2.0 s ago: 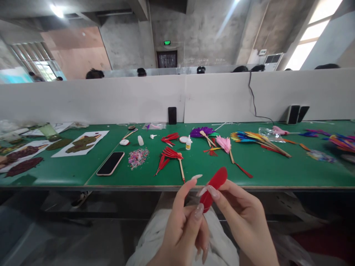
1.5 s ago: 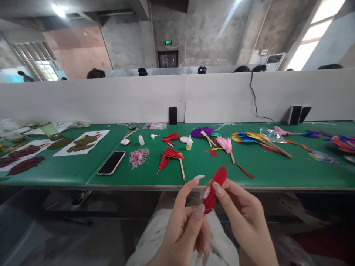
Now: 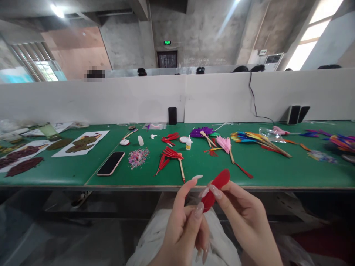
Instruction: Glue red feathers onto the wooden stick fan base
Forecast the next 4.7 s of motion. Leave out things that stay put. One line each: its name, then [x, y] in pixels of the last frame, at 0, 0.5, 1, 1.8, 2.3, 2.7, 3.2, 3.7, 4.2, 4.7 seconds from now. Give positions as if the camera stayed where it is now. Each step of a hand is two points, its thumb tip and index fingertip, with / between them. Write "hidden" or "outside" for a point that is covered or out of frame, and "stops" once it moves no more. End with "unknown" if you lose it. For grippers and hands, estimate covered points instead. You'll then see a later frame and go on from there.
red feather: [214, 191] [214, 192] [213, 192] [213, 192] [212, 189] [206, 187] stops
left hand: [197, 204]/[197, 178] [196, 204]/[196, 179] [197, 205]/[197, 179] [196, 203]/[196, 178] [197, 205]/[193, 179] [193, 204]/[189, 179] [195, 204]/[192, 181] [191, 204]/[187, 180] [192, 203]/[189, 180] [191, 204]/[186, 182]
right hand: [212, 192]/[208, 200] [209, 194]/[205, 195] [212, 191]/[209, 201] [216, 190]/[208, 194] [212, 191]/[210, 200] [222, 185]/[215, 181] [210, 188]/[206, 192] [220, 186]/[211, 187] [211, 179]/[208, 182] [205, 194]/[199, 190]

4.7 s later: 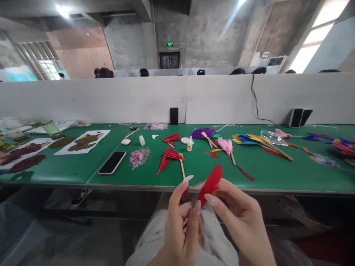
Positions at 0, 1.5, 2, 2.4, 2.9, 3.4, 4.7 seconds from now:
red feather: [210, 187] [216, 197] [216, 197] [217, 197] [216, 195] [215, 194] [217, 198]
left hand: [193, 204]/[187, 182] [193, 213]/[196, 188] [194, 207]/[196, 186] [196, 211]/[197, 187] [195, 211]/[197, 188] [195, 207]/[194, 185] [195, 209]/[198, 187]
right hand: [207, 194]/[201, 190] [211, 204]/[213, 197] [205, 207]/[206, 201] [208, 204]/[207, 203] [216, 201]/[216, 190] [206, 203]/[203, 201] [208, 213]/[207, 201]

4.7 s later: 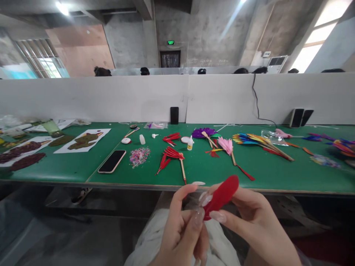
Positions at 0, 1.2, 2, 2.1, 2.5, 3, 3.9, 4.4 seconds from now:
red feather: [219, 198] [191, 167] [191, 151] [192, 152] [194, 156] [199, 160] [198, 156] [195, 156]
left hand: [196, 209]/[199, 187] [182, 173]/[180, 164] [178, 154]/[180, 156] [180, 154]/[181, 155] [182, 157]/[184, 158] [183, 158]/[188, 158] [181, 156]/[188, 158] [186, 167]/[185, 170]
right hand: [209, 213]/[209, 201] [189, 158]/[191, 170] [189, 150]/[187, 155] [188, 151]/[187, 155] [188, 157]/[186, 153] [191, 162]/[189, 158] [193, 157]/[190, 156] [191, 155]/[189, 158]

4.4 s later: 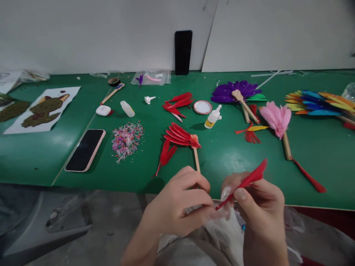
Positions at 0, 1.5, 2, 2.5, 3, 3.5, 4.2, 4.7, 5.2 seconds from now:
red feather: [242, 185] [248, 187] [278, 199] [261, 202] [234, 198] [248, 220] [247, 227] [255, 224] [263, 224]
left hand: [214, 207]/[212, 215] [197, 182]/[203, 201] [151, 151]/[154, 156] [132, 135]/[129, 141] [187, 174]/[183, 154] [201, 184]/[206, 170] [201, 182]/[210, 182] [202, 182]/[208, 179] [200, 178]/[210, 185]
right hand: [234, 188]/[227, 194] [233, 191]/[225, 193] [279, 203]/[259, 199] [248, 200]/[241, 193] [221, 197]/[217, 188] [222, 210]/[220, 209] [222, 213]/[218, 211] [231, 214]/[221, 209] [240, 214]/[230, 210]

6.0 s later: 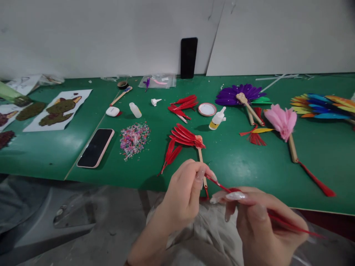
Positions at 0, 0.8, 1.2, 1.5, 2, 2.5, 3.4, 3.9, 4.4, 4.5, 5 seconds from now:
red feather: [258, 210] [262, 207] [261, 208] [257, 204] [250, 185] [239, 183] [254, 180] [263, 180] [267, 179] [265, 176] [247, 175]
left hand: [202, 174]/[213, 178] [206, 176]/[215, 173] [206, 174]/[212, 178] [202, 175]/[213, 173] [216, 198]/[217, 202] [221, 210]/[213, 218] [212, 183]/[212, 192] [209, 182]/[212, 190] [212, 178]/[215, 186] [217, 180]/[218, 184] [211, 189]/[212, 197]
right hand: [245, 200]/[231, 201] [248, 198]/[236, 199] [250, 198]/[237, 201] [249, 192]/[237, 197] [223, 184]/[225, 196] [216, 191]/[225, 207] [225, 186]/[223, 182] [231, 178]/[230, 187] [232, 176]/[231, 183] [230, 176]/[228, 183] [219, 180]/[221, 193]

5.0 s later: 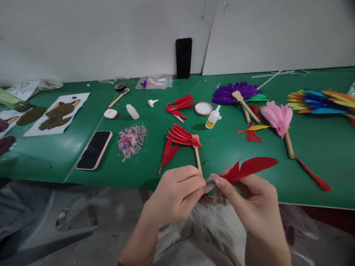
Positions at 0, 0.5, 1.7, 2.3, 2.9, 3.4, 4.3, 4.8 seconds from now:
red feather: [239, 172] [252, 175] [235, 204] [244, 212] [241, 211] [225, 221] [217, 200] [213, 197]
left hand: [204, 186]/[205, 194] [197, 186]/[204, 188] [200, 174]/[205, 169] [210, 177]/[207, 169] [200, 177]/[205, 176] [209, 187]/[213, 177] [204, 181]/[213, 171] [211, 190]/[206, 170]
right hand: [212, 178]/[215, 190] [219, 178]/[219, 189] [217, 203]/[219, 188] [224, 205]/[217, 199] [233, 190]/[229, 178] [211, 198]/[212, 226] [210, 197]/[211, 222] [208, 199]/[202, 205]

